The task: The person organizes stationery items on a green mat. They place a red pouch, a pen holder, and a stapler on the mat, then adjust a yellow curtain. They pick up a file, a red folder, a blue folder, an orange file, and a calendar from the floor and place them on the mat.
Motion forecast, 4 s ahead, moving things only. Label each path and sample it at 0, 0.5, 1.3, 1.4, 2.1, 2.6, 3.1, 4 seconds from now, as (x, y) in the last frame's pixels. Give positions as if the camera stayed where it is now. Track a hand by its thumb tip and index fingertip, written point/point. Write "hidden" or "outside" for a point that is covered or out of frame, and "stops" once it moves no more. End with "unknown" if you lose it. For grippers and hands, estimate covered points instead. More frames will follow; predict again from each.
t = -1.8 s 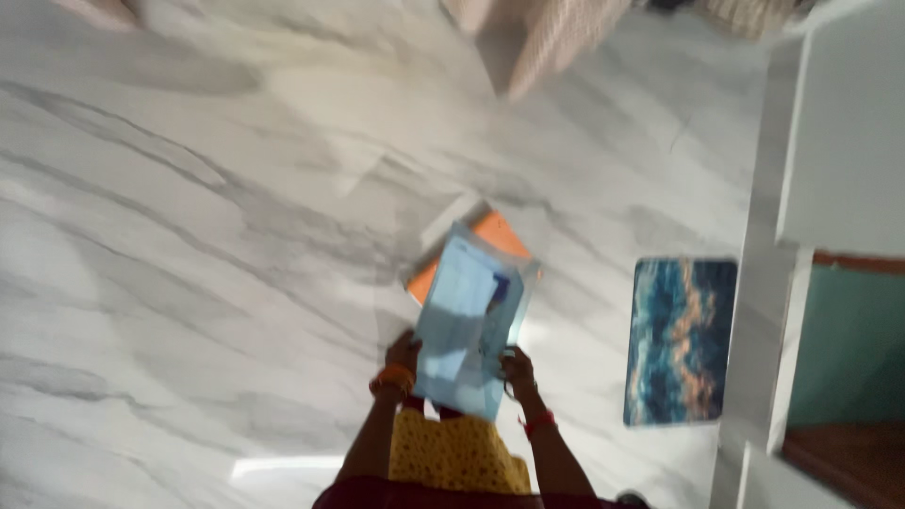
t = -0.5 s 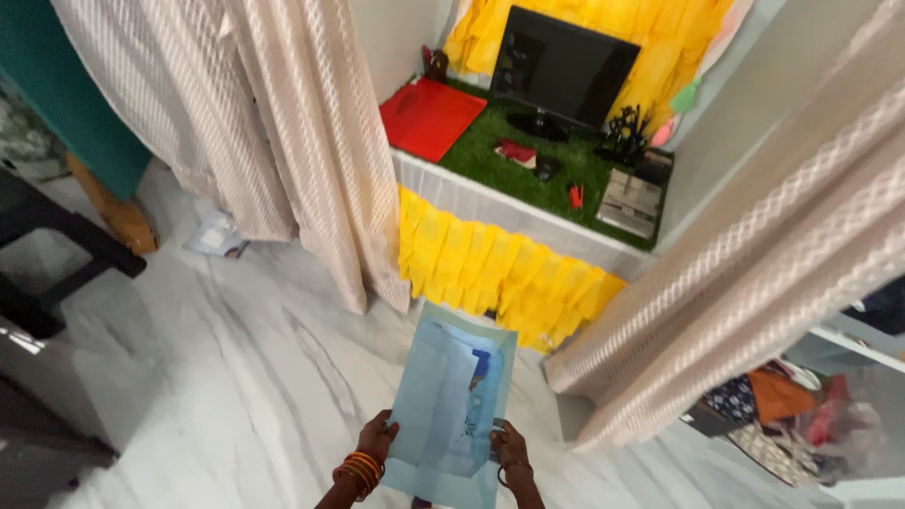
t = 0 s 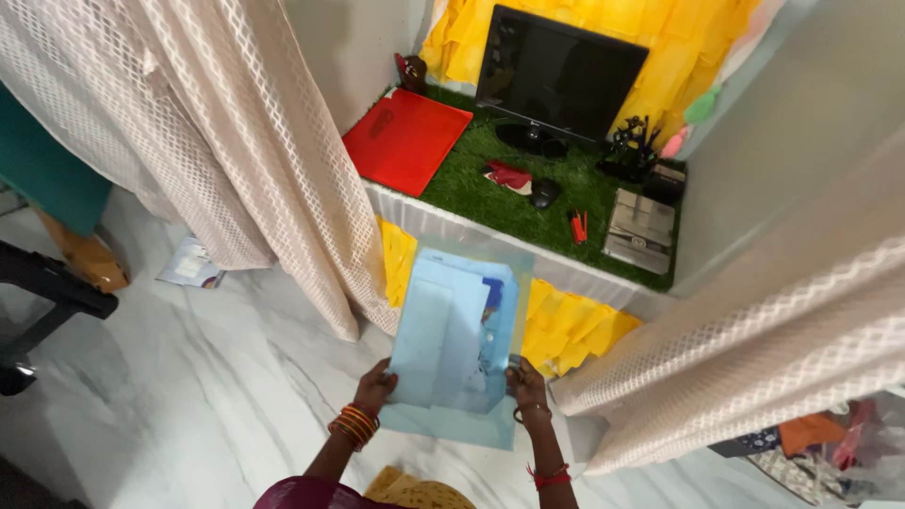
translucent blue folder: (457, 339) (405, 210) (364, 128) stops
left hand: (402, 369)/(403, 351) (368, 258)/(371, 247) (321, 184)/(320, 187) (321, 187)/(321, 196) (310, 207)/(313, 221) (345, 298)/(332, 297) (425, 391)/(416, 380) outside
right hand: (508, 363)/(506, 356) (460, 257)/(461, 248) (408, 172)/(408, 165) (406, 174)/(407, 168) (425, 220)/(431, 218) (450, 337)/(456, 331) (513, 491)/(519, 480) outside

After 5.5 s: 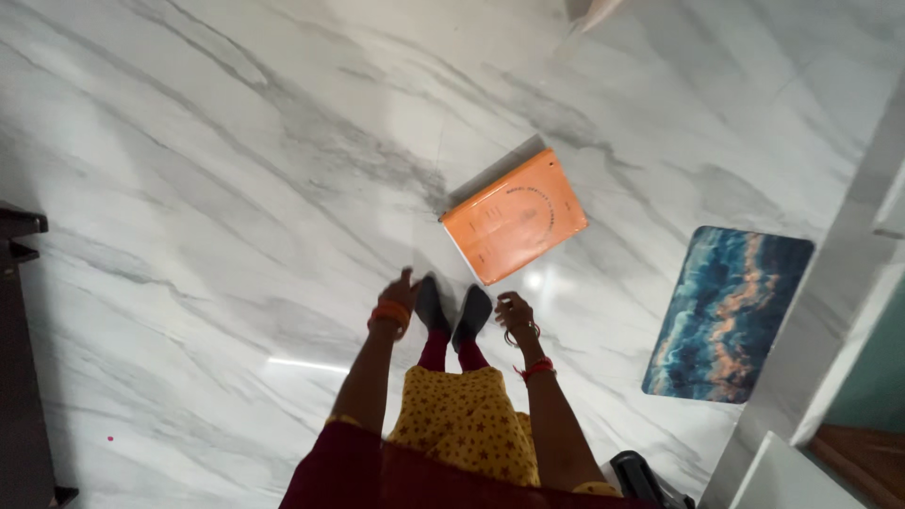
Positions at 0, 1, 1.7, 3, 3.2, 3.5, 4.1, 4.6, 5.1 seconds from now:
orange file: (515, 216) (498, 164) (509, 155) (486, 248) (483, 239) (471, 215) (454, 205) (425, 210) (367, 32)
left hand: (422, 277)/(410, 264) (440, 201)/(430, 186) (463, 210)/(452, 197) (458, 297)/(453, 282) (453, 285)/(448, 269) (440, 260)/(437, 240) (420, 250)/(414, 225) (392, 247)/(385, 219) (336, 119)/(327, 89)
right hand: (496, 296)/(494, 292) (481, 242)/(496, 239) (497, 234)/(502, 232) (543, 270)/(548, 283) (546, 257)/(551, 270) (546, 226)/(550, 239) (549, 194)/(553, 208) (529, 183)/(533, 197) (507, 46)/(509, 71)

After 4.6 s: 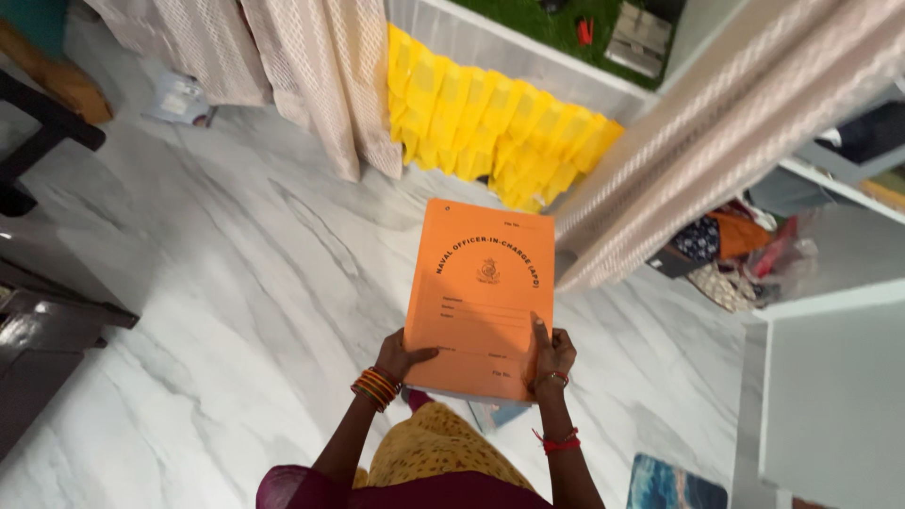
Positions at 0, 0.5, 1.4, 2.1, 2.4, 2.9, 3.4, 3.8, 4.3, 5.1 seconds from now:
orange file: (481, 300) (475, 211) (459, 37) outside outside outside outside outside stops
left hand: (435, 350)/(429, 333) (423, 248)/(418, 235) (403, 41)/(401, 36) outside outside outside outside outside (405, 2)/outside (457, 161)/(454, 137)
right hand: (540, 322)/(542, 337) (530, 230)/(529, 246) (508, 41)/(508, 61) outside outside outside outside outside (443, 9)/(453, 13) (493, 175)/(500, 174)

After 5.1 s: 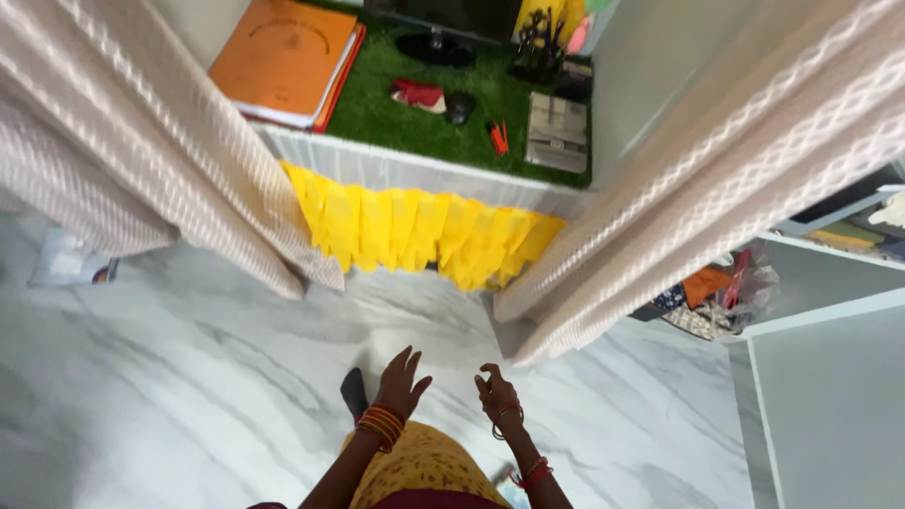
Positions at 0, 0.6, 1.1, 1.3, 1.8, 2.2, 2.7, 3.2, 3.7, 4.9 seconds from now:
light blue 2019 diary: (511, 485) (511, 485) (511, 485) (511, 485) (511, 485) (511, 485) (511, 485) (511, 485) (511, 485) outside
left hand: (431, 375)/(418, 348) (422, 447)/(409, 413) outside outside outside outside outside outside outside outside
right hand: (474, 375)/(480, 369) (462, 447)/(470, 435) outside outside outside outside outside outside outside outside

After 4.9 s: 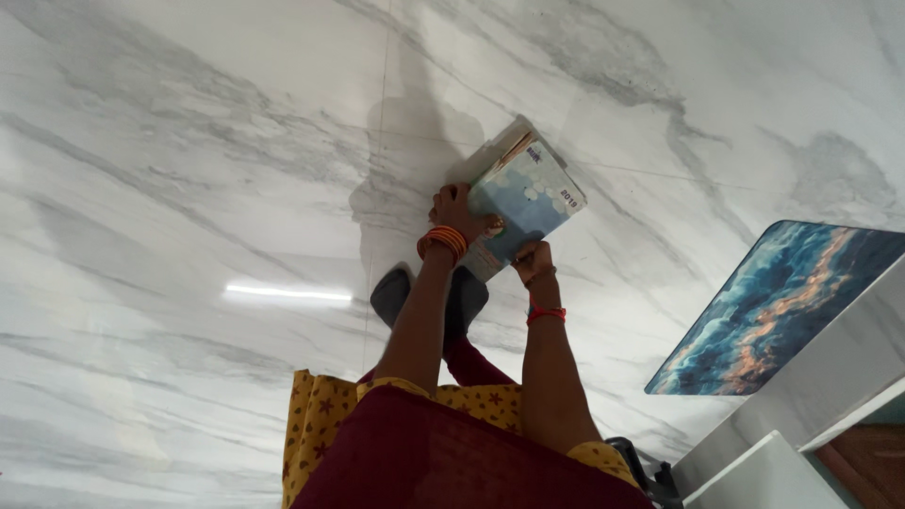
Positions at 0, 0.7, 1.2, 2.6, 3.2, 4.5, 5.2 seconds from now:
light blue 2019 diary: (518, 202) (514, 202) (518, 186) (540, 154) (514, 121) outside outside
left hand: (495, 218)/(466, 187) (491, 224)/(461, 214) (493, 228)/(464, 219) (499, 269)/(469, 243) (451, 268)/(415, 224) outside unknown
right hand: (526, 240)/(531, 245) (531, 241)/(544, 242) (541, 236)/(535, 228) (549, 284)/(543, 263) (526, 286)/(520, 271) outside unknown

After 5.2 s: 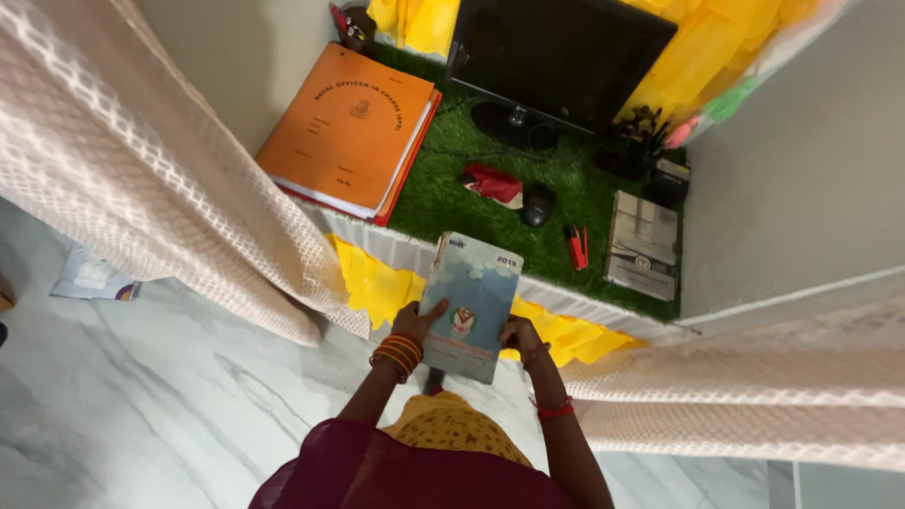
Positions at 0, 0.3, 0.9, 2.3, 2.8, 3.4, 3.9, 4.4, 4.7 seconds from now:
light blue 2019 diary: (468, 307) (460, 248) (449, 218) (455, 204) (440, 178) (384, 147) (339, 126) (320, 109) (320, 105)
red and white pouch: (493, 185) (493, 185) (503, 189) (525, 155) stops
left hand: (447, 303)/(424, 308) (440, 245)/(426, 254) (430, 223)/(420, 232) (434, 205)/(422, 189) (411, 178)/(401, 166) (354, 154)/(346, 135) (305, 145)/(283, 141) (281, 124)/(263, 120) (290, 134)/(254, 119)
right hand: (501, 330)/(499, 326) (491, 268)/(491, 270) (496, 211)/(494, 195) (469, 227)/(479, 233) (464, 204)/(466, 198) (416, 175)/(415, 171) (371, 154)/(374, 152) (349, 139)/(354, 137) (345, 134)/(350, 133)

